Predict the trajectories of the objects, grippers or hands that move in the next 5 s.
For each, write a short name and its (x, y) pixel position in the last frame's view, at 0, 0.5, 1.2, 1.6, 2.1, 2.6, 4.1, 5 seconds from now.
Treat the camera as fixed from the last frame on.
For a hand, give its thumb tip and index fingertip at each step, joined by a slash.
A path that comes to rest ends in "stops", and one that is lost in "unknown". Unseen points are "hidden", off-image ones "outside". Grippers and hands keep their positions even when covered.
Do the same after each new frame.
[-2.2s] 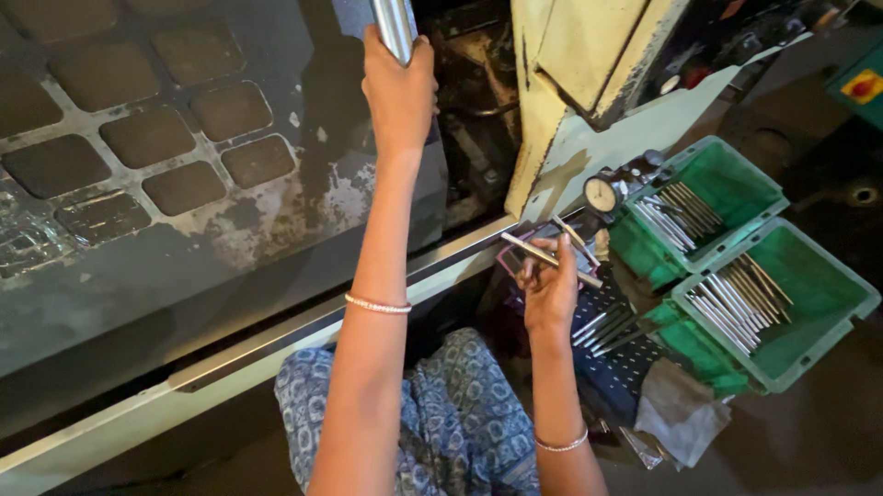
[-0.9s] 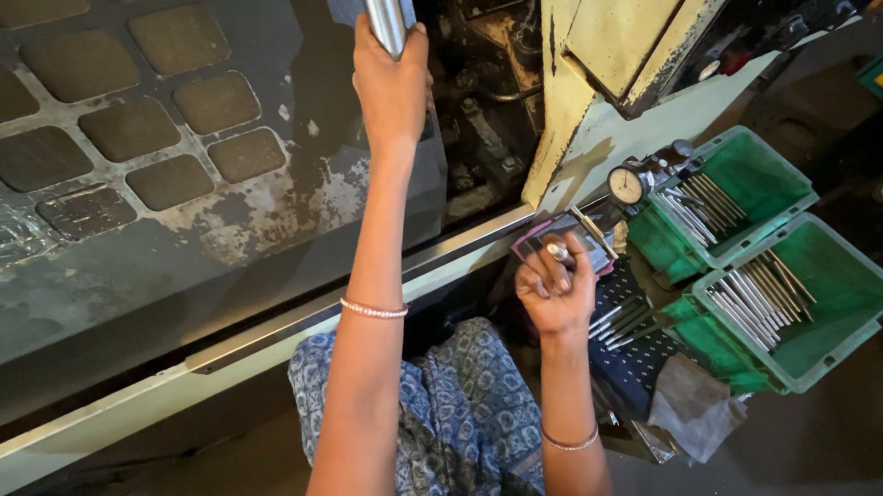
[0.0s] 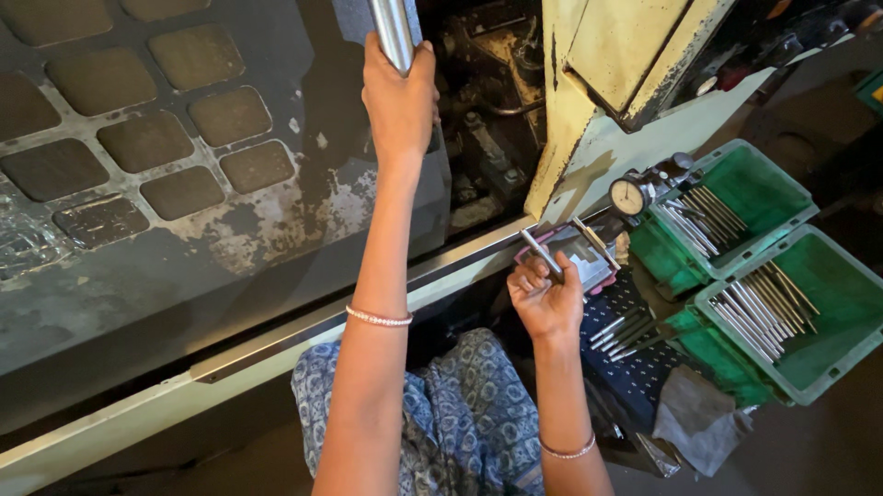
steel rod: (546, 258) (544, 256) (543, 255) (550, 258) (568, 256) (548, 259) (566, 255) (561, 260)
right hand: (562, 254)/(548, 252) (560, 251)/(547, 257) (558, 251)/(546, 253) (562, 250)/(556, 261) (578, 246)/(571, 261) (559, 251)/(551, 265) (577, 250)/(576, 270) (571, 253)/(570, 276)

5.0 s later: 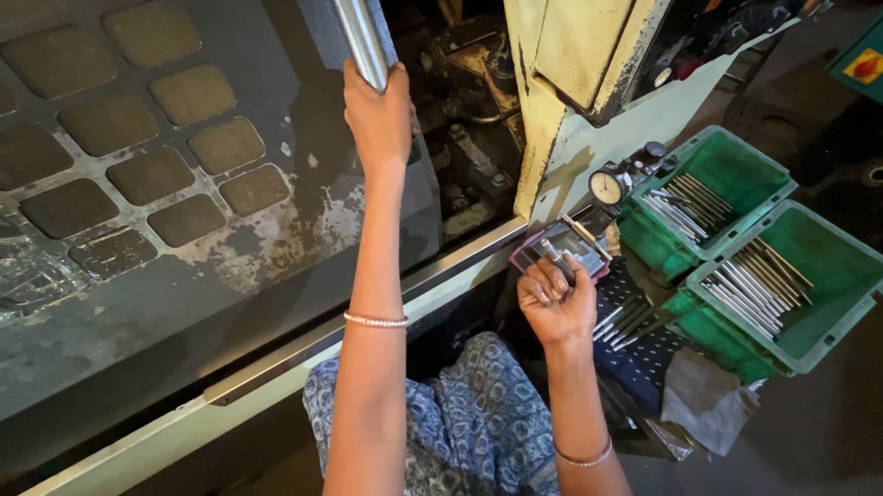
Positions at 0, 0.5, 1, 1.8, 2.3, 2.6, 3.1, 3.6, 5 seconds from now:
grey sliding machine door with steel handle: (254, 189) (256, 190) (208, 213) (131, 240) (186, 217) (246, 194) (309, 165) (312, 166) (265, 185)
steel rod: (559, 260) (562, 247) (577, 230) (559, 190) (502, 233) (481, 241) (511, 228) (522, 228) (548, 236)
left hand: (397, 65)/(383, 65) (399, 65)/(385, 69) (339, 91)/(329, 98) (214, 128)/(157, 129) (295, 100)/(265, 108) (391, 77)/(368, 78) (468, 46)/(442, 45) (471, 58)/(437, 42) (411, 74)/(390, 67)
right hand: (569, 253)/(569, 275) (576, 241)/(566, 247) (595, 223)/(579, 225) (563, 171)/(544, 180) (489, 234)/(478, 200) (465, 238)/(463, 206) (499, 218)/(506, 186) (518, 217)/(524, 192) (548, 216)/(540, 211)

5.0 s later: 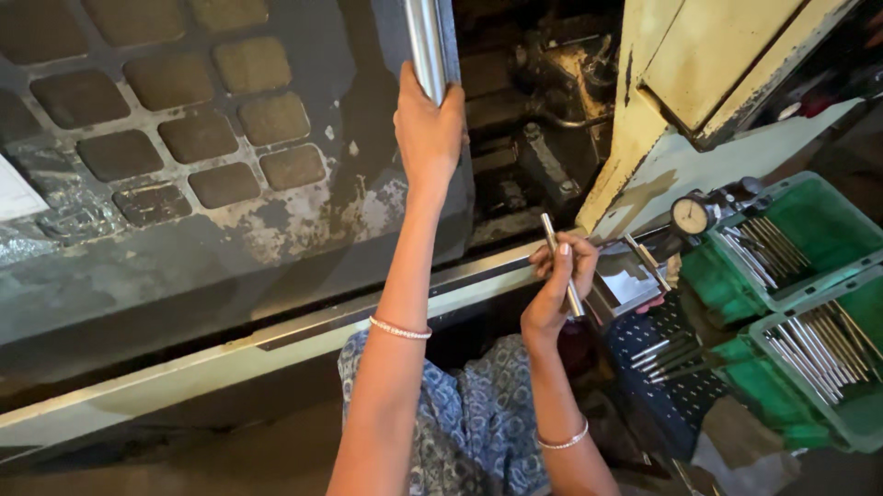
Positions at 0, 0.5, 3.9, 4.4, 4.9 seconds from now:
grey sliding machine door with steel handle: (292, 167) (306, 169) hidden hidden (392, 150)
steel rod: (561, 266) (558, 273) (553, 334) (554, 329) (551, 314)
left hand: (452, 82)/(433, 71) (471, 85)/(442, 61) unknown
right hand: (566, 246)/(559, 239) (566, 250)/(550, 249) (543, 322)/(546, 306) (545, 318)/(546, 304) (543, 304)/(545, 294)

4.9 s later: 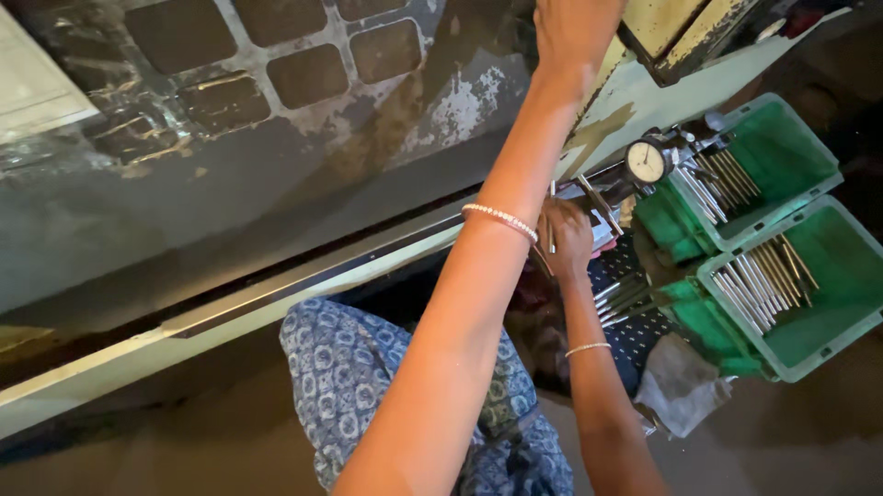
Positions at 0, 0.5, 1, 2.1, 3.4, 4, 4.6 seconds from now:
grey sliding machine door with steel handle: (385, 51) (310, 60) (100, 126) outside outside outside outside
steel rod: (550, 223) (565, 195) (510, 136) (282, 18) (259, 25) (247, 37) (231, 41)
steel rod with machined tip: hidden hidden hidden (293, 50) (301, 15) (294, 20) (280, 30)
left hand: outside outside (287, 24)/outside (39, 125)/(22, 128) (36, 131)/(28, 142) (1, 161)/outside outside
right hand: (542, 215)/(544, 204) (556, 185)/(563, 174) (520, 107)/(501, 129) outside (270, 1)/(280, 6) (258, 13)/(273, 10) (241, 15)/(254, 20)

